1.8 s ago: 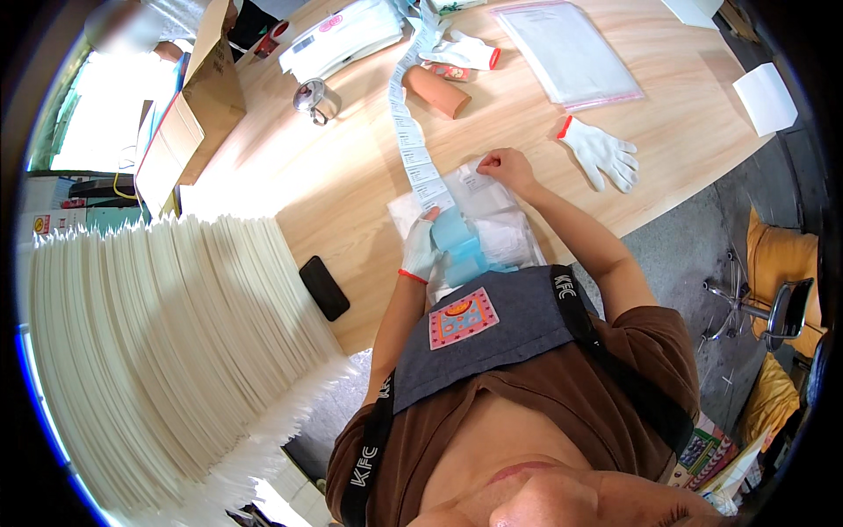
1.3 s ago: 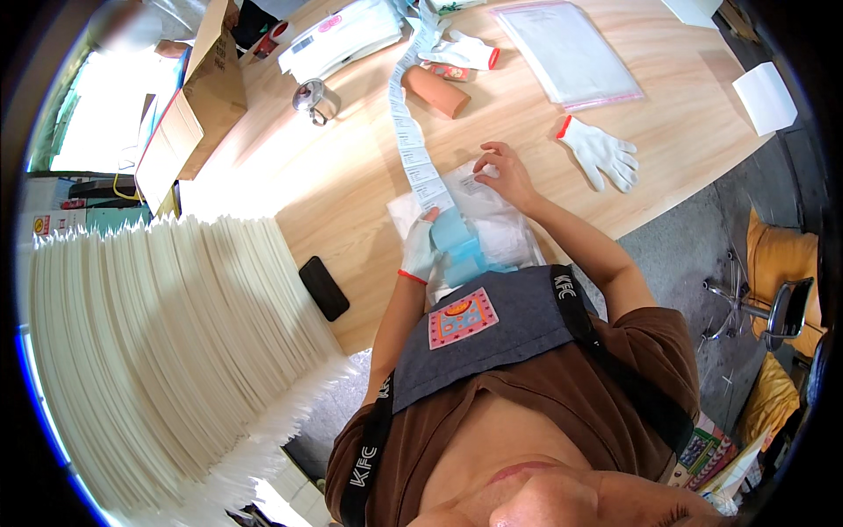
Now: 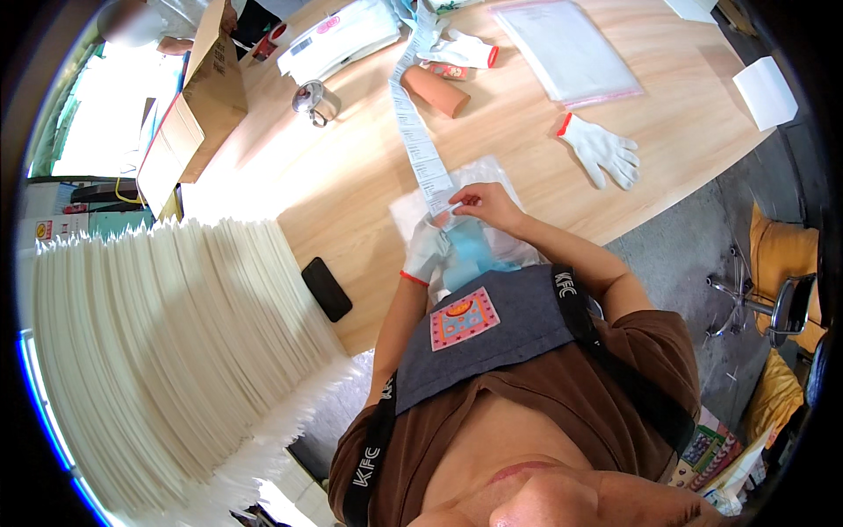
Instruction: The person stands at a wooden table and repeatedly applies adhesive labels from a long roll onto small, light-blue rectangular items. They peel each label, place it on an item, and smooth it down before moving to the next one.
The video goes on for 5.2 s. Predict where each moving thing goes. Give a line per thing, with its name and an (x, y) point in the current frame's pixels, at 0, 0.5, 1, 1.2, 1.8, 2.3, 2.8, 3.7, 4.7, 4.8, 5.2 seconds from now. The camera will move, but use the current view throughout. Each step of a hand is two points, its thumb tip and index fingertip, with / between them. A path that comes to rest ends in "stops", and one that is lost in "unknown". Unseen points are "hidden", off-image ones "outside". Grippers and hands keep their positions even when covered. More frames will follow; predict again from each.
long strip of white labels on blue backing: (431, 178) (425, 178) (424, 177) (424, 176) (424, 176) (424, 175) (431, 176) (422, 174) (426, 177) (426, 176) (414, 173)
left hand: (445, 214)/(449, 203) (436, 208)/(443, 203) (440, 208)/(445, 202) (440, 209)/(446, 204) (439, 208)/(445, 203) (437, 209)/(445, 204) (444, 209)/(446, 199) (434, 208)/(445, 205) (440, 209)/(448, 203) (439, 207)/(449, 204) (423, 210)/(434, 202)
right hand: (458, 213)/(455, 204) (472, 203)/(472, 201) (483, 172)/(486, 169) (485, 174)/(487, 170) (487, 166)/(490, 160) (491, 166)/(496, 164) (488, 227)/(485, 223) (469, 215)/(468, 209) (483, 181)/(481, 166) (484, 172)/(482, 156) (489, 200)/(487, 199)

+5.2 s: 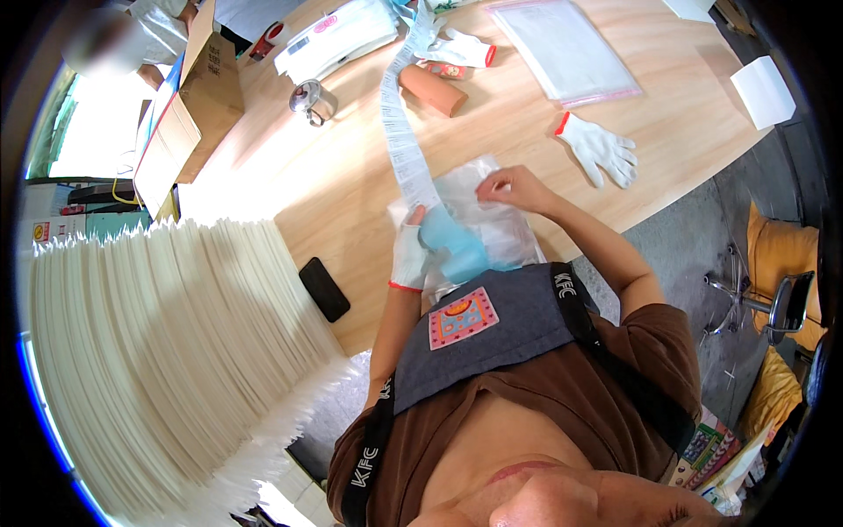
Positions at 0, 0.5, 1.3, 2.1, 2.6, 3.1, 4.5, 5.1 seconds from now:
left hand: (420, 209)/(432, 201) (446, 212)/(448, 202) (436, 205)/(447, 201) (436, 206)/(446, 201) (435, 205)/(445, 200) (445, 210)/(447, 201) (436, 207)/(445, 203) (436, 208)/(447, 203)
right hand: (487, 199)/(485, 198) (463, 208)/(456, 191) (482, 183)/(484, 185) (483, 182)/(481, 164) (483, 170)/(483, 164) (482, 212)/(481, 212) (483, 176)/(485, 171) (483, 173)/(484, 164)

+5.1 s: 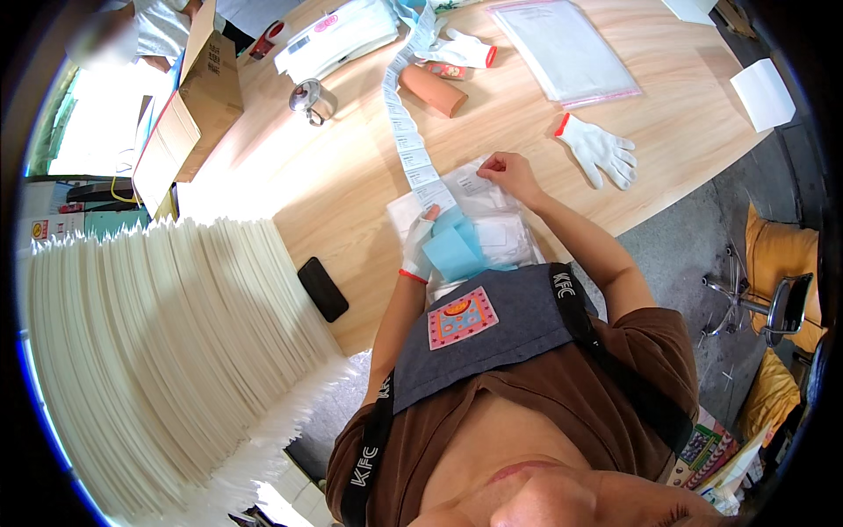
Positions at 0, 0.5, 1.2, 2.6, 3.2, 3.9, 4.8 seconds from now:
right hand: (482, 173)/(483, 165) (494, 239)/(497, 241) (460, 217)/(460, 211) (484, 173)/(487, 159) (496, 241)/(498, 243) (466, 218)/(463, 211) (482, 177)/(485, 168)

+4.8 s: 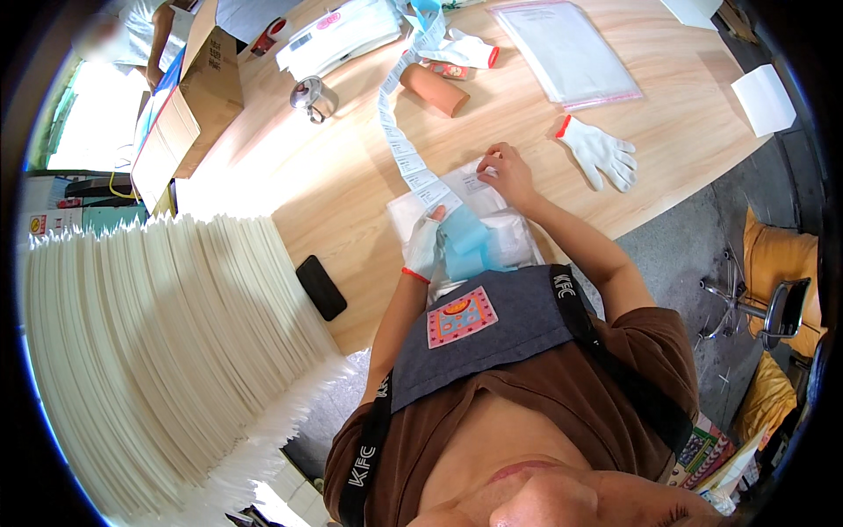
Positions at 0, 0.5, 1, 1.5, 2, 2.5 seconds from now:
right hand: (483, 177)/(485, 168) (486, 172)/(487, 163) (493, 166)/(496, 160) (496, 225)/(494, 224) (462, 215)/(458, 207) (483, 171)/(486, 172)

